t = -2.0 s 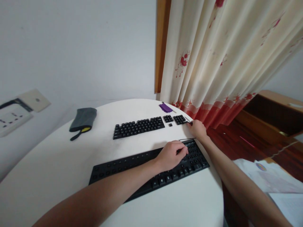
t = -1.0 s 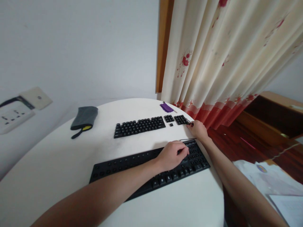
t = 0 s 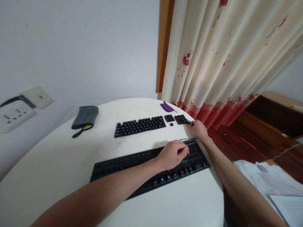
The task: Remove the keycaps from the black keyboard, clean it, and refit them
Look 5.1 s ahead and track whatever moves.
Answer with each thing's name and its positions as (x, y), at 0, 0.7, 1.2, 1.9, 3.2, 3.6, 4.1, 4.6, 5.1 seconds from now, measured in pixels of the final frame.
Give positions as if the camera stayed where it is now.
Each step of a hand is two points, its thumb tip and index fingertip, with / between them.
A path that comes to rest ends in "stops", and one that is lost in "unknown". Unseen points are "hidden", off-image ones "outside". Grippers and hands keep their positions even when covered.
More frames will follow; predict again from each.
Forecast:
wire keycap puller: (191, 123) (199, 113) (170, 122) (93, 189) (84, 209) (94, 203) (99, 191) (110, 171) (145, 140)
small black keycap: hidden hidden (82, 219) (82, 219) hidden (80, 223) (85, 216) (86, 184) (132, 144)
left hand: (188, 148)/(189, 156) (185, 137)/(187, 145) (115, 139)/(122, 136) (71, 217)/(83, 211) (79, 226)/outside (81, 226)/outside (82, 224)/(87, 215) (88, 191)/(89, 181) (131, 148)/(136, 144)
right hand: (188, 125)/(190, 126) (196, 113)/(192, 116) (160, 121)/(158, 123) (85, 196)/(81, 200) (65, 223)/(84, 222) (85, 210)/(86, 220) (91, 199)/(89, 212) (92, 173)/(94, 184) (135, 136)/(134, 141)

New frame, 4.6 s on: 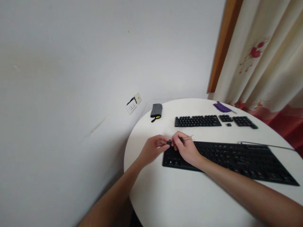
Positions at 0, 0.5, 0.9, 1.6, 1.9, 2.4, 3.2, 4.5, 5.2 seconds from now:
wire keycap puller: (182, 139) (204, 127) (205, 132) (202, 136) (199, 138) (199, 139) (198, 138) (181, 154) (170, 155)
small black keycap: (169, 143) (193, 128) (175, 125) (175, 128) stops
left hand: (169, 147)/(169, 143) (192, 131)/(196, 130) (175, 127)/(176, 126) (176, 131)/(173, 128) (176, 130)/(174, 129) (177, 129)/(174, 128) (177, 129)/(174, 129) (173, 128)/(172, 132) (173, 128)/(172, 132)
right hand: (173, 137)/(173, 144) (197, 122)/(193, 127) (198, 127)/(194, 134) (194, 132)/(192, 139) (192, 134)/(190, 140) (191, 135)/(189, 142) (191, 136)/(189, 140) (172, 159)/(175, 158) (165, 163)/(168, 163)

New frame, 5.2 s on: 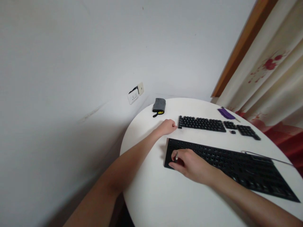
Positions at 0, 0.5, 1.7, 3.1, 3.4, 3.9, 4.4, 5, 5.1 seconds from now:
wire keycap puller: (176, 157) (185, 156) (211, 137) (210, 137) (209, 137) (208, 138) stops
small black keycap: (175, 163) (175, 163) (197, 136) (186, 130) (185, 128) stops
left hand: (176, 127)/(175, 131) (177, 127)/(174, 130) (200, 144)/(197, 134) (188, 132)/(187, 131) (186, 129)/(186, 128) (185, 129)/(188, 117) (184, 128)/(186, 116) (180, 129)/(177, 116) (180, 129)/(177, 116)
right hand: (170, 165)/(173, 165) (179, 157)/(182, 163) (203, 133)/(201, 135) (203, 134)/(203, 136) (202, 134)/(202, 136) (201, 135)/(200, 137) stops

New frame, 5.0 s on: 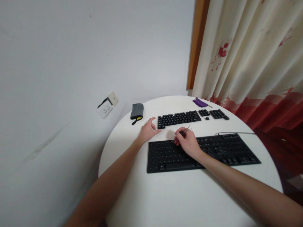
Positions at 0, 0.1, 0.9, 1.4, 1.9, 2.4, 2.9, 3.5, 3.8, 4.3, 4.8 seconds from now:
wire keycap puller: (182, 134) (182, 134) (182, 134) (177, 137) (169, 150) (164, 160) (167, 157) (166, 161) (166, 158) (169, 157) (169, 156)
right hand: (175, 133)/(176, 135) (175, 133)/(176, 134) (174, 134)/(175, 136) (170, 138)/(170, 137) (160, 158)/(165, 156) (156, 174)/(162, 169) (162, 162)/(166, 167) (161, 168)/(164, 170) (163, 165)/(165, 169) (166, 165)/(166, 169) (167, 162)/(166, 167)

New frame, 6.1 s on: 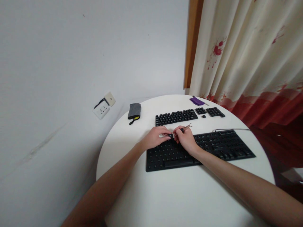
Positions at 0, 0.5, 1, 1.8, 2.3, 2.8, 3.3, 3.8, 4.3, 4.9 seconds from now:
small black keycap: (171, 136) (160, 124) (169, 123) (167, 127) (167, 127) (166, 125) stops
left hand: (171, 138)/(174, 135) (160, 125)/(161, 121) (169, 125)/(169, 123) (168, 129)/(167, 126) (168, 128)/(169, 126) (168, 127)/(167, 126) (168, 128)/(167, 126) (166, 127)/(167, 118) stops

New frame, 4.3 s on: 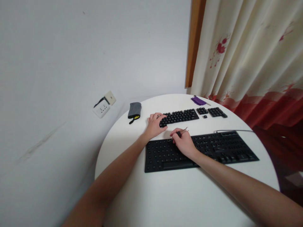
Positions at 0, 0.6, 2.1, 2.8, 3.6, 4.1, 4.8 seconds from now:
wire keycap puller: (179, 133) (179, 134) (190, 123) (187, 125) (187, 125) (189, 120) hidden
black spacebar keycap: (178, 164) (178, 164) (181, 164) (181, 164) (181, 144) (169, 125) (178, 128)
left hand: (166, 127)/(167, 117) (165, 127)/(166, 117) (180, 170)/(179, 162) (182, 168)/(180, 161) (179, 149)/(179, 145) (171, 126)/(171, 123) (147, 112)/(151, 116)
right hand: (174, 135)/(171, 136) (174, 135)/(170, 137) (185, 124)/(182, 125) (182, 125)/(180, 128) (182, 126)/(180, 127) (185, 119)/(180, 119) (185, 127)/(184, 126)

